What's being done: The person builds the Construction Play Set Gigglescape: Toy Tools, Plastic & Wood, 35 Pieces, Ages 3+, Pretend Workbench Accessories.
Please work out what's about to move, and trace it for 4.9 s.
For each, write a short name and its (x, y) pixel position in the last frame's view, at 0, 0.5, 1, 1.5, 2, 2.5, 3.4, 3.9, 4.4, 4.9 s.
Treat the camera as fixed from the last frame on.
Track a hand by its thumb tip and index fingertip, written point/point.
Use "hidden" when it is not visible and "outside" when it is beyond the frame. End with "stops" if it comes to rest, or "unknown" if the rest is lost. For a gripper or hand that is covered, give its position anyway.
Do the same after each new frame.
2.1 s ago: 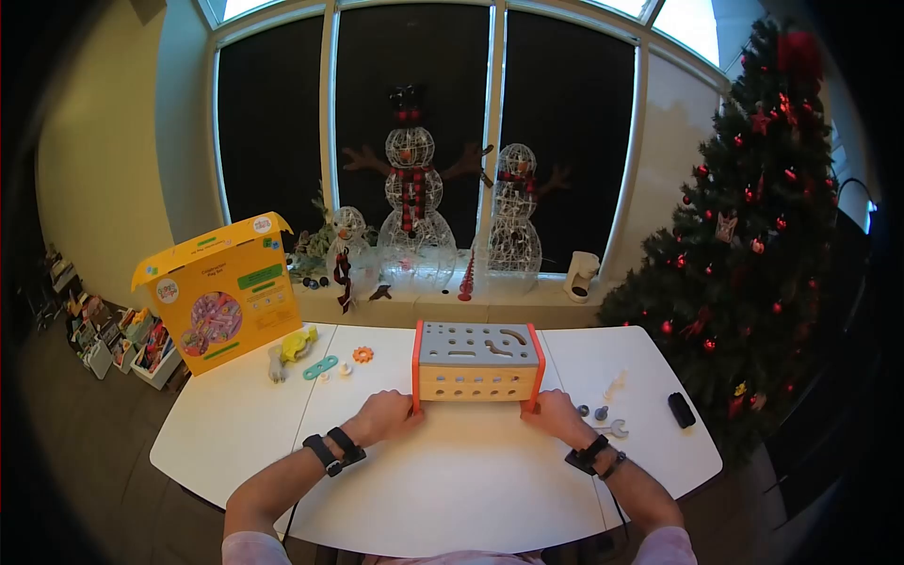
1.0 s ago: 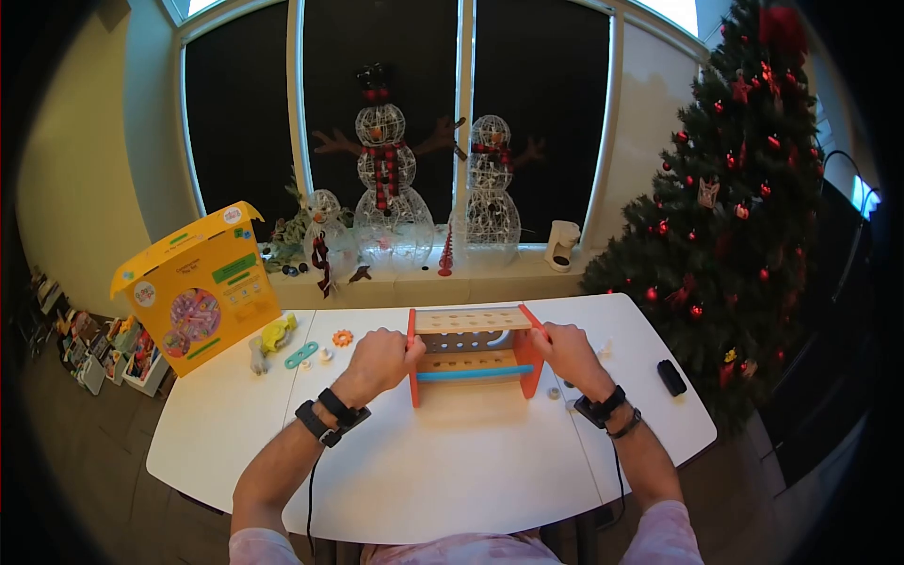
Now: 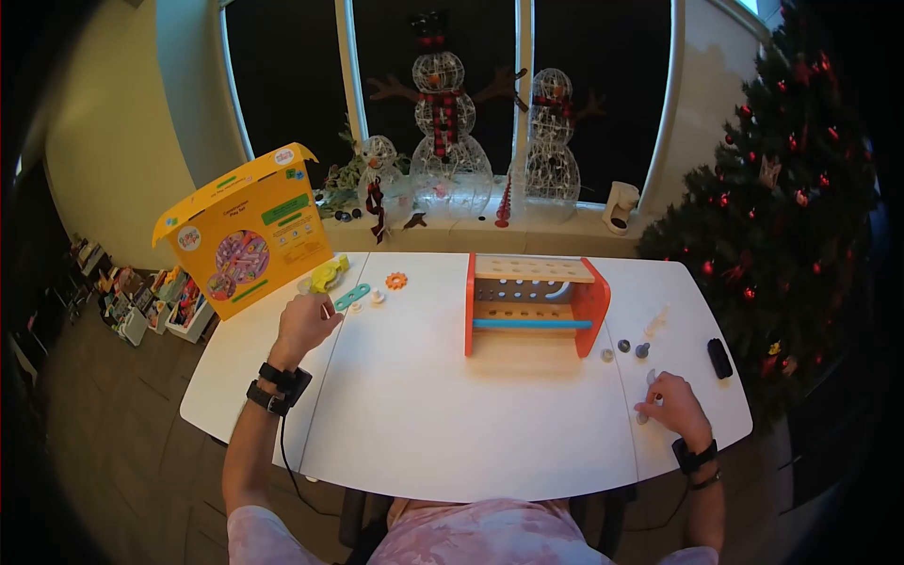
gray toy wrench: (648, 395) (647, 389) (632, 383) (565, 368) (547, 372) (527, 390) (523, 376) (510, 346) (489, 329) (485, 319)
white plastic nut: (356, 308) (368, 313) (382, 318) (496, 377) (505, 386) (503, 369) (508, 360) (498, 333) hidden hidden
short white plastic bolt: (377, 298) (377, 298) (377, 298) (377, 298) (377, 298) (377, 298) (400, 296) (414, 294) (455, 304) (458, 292)
left hand: (338, 314)/(328, 314) (352, 307)/(354, 299) (384, 323)/(378, 311) (493, 385)/(504, 361) (492, 394)/(504, 369) (491, 371)/(494, 353) (381, 299)/(373, 288) (419, 296)/(415, 291) (461, 309)/(461, 296) (466, 308)/(464, 287)
right hand: (639, 409)/(653, 405) (646, 409)/(658, 391) (644, 403)/(643, 391) (572, 391)/(565, 375) (554, 398)/(545, 379) (524, 420)/(510, 406) (527, 399)/(514, 400) (506, 361)/(498, 360) (485, 344)/(483, 333) (479, 326)/(473, 324)

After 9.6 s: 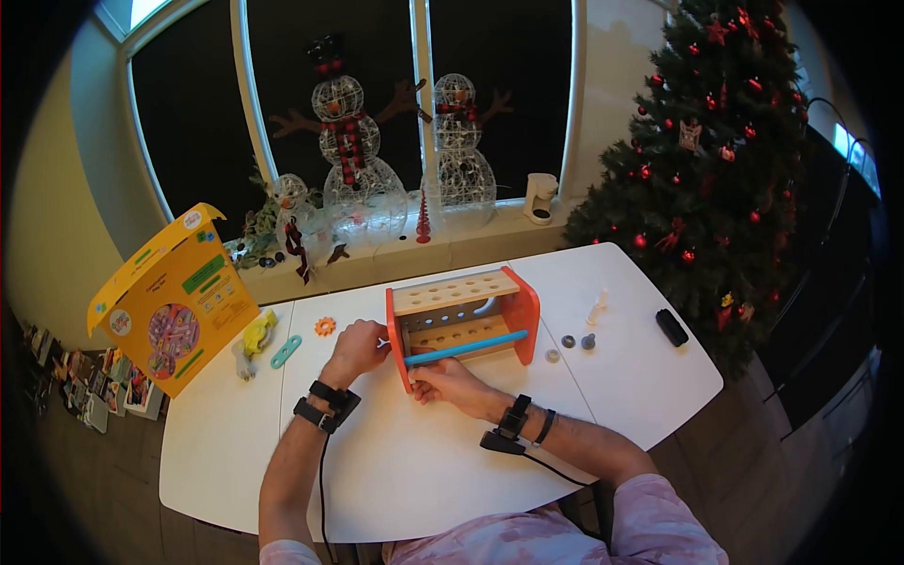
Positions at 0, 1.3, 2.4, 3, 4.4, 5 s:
gray toy wrench: (410, 359) (409, 358) (434, 404) (410, 410) (453, 370) (433, 382)
dark gray plastic nut: (568, 342) (568, 342) (568, 342) (568, 342) (570, 361) (552, 367)
left hand: (390, 346)/(388, 338) (386, 342)/(384, 339) (376, 352)/(367, 349) (414, 420)/(419, 420) (439, 383)/(434, 369) (422, 398)/(418, 384)
right hand: (410, 370)/(407, 375) (410, 370)/(408, 376) (451, 412)/(432, 397) (440, 432)/(414, 410) (576, 357)/(570, 357) (556, 371)/(557, 358)

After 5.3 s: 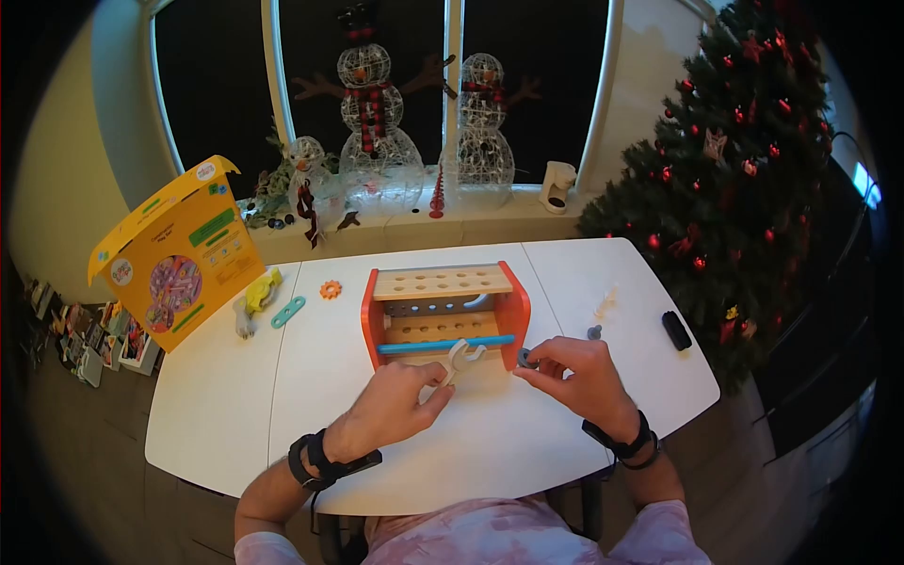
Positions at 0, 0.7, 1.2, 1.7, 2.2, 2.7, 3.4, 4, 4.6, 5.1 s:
gray toy wrench: (451, 369) (469, 400) (467, 385) (465, 360) (473, 325) (471, 317) stops
dark gray plastic nut: (527, 359) (486, 369) (476, 349) (462, 328) (463, 302) hidden hidden hidden hidden hidden
gray plastic bolt: (595, 332) (595, 332) (594, 333) (594, 333) (598, 304) (500, 233) (458, 265) (458, 270) (460, 270) hidden
left hand: (443, 390)/(437, 390) (472, 413)/(462, 411) (469, 394)/(479, 391) (467, 370)/(477, 363) (471, 324)/(482, 328) (466, 305)/(475, 310) stops
right hand: (522, 372)/(532, 363) (495, 380)/(497, 367) (586, 306)/(588, 300) (590, 339)/(588, 318) (594, 311)/(588, 295) (498, 237)/(493, 227) (464, 264)/(461, 253) (462, 268)/(456, 259) (444, 254)/(471, 258) (448, 266)/(466, 263)

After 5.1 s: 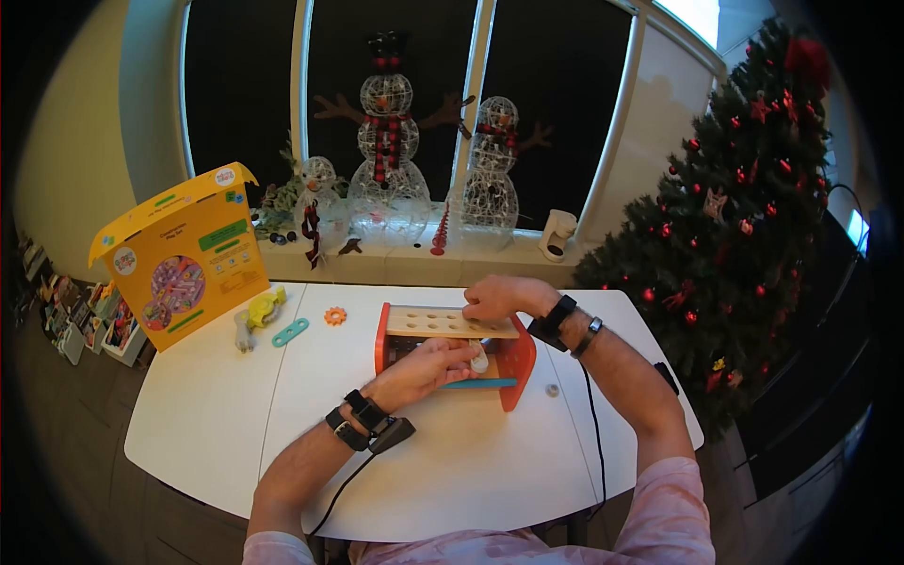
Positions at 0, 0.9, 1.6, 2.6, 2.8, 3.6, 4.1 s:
gray toy wrench: (477, 357) (481, 357) (484, 358) (537, 480) (583, 442) (605, 397) (615, 388)
left hand: (475, 344)/(484, 346) (476, 343)/(480, 349) (477, 345)/(485, 348) (499, 497)/(516, 489) (498, 493)/(512, 477) (376, 367)/(380, 368) (384, 324)/(389, 347)
right hand: (460, 307)/(475, 306) (454, 305)/(472, 309) (462, 306)/(480, 312) (528, 489)/(519, 471) (561, 451)/(556, 430) (594, 394)/(606, 391) (529, 328)/(513, 354)

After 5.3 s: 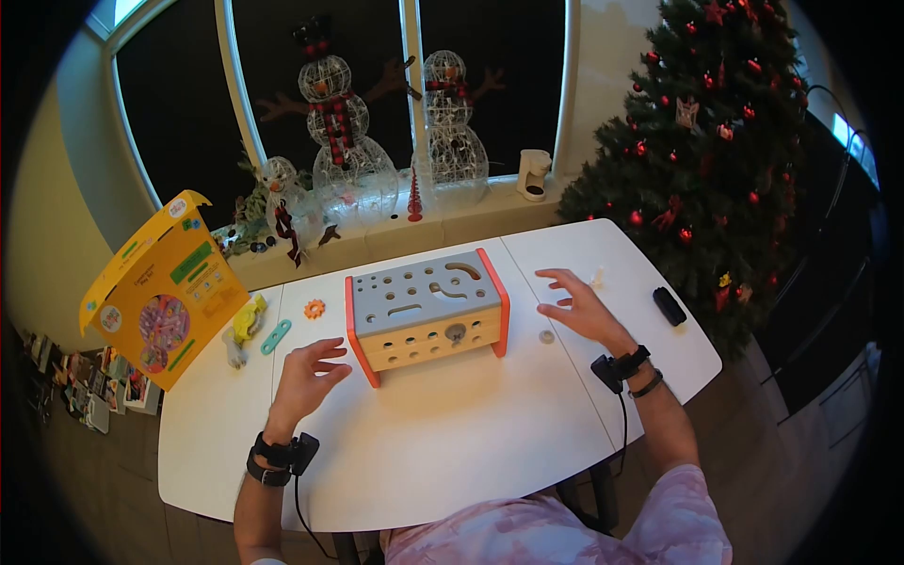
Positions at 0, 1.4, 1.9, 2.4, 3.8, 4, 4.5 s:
orange plastic gear: (314, 308) (314, 308) (311, 315) (309, 321) (412, 343) stops
long white plastic peg: hidden (551, 327) (525, 357) (516, 359) (415, 356) (413, 355) (409, 352)
left hand: (348, 369)/(344, 340) (300, 322)/(292, 311) (315, 312)/(314, 301) (311, 323)/(308, 313) (401, 349)/(402, 335) (393, 353)/(388, 313) (406, 362)/(394, 308)
right hand: (536, 316)/(531, 282) (556, 326)/(547, 322) (533, 354)/(529, 348) (534, 358)/(524, 351) (419, 364)/(427, 357) (418, 364)/(421, 344) (414, 355)/(414, 305)

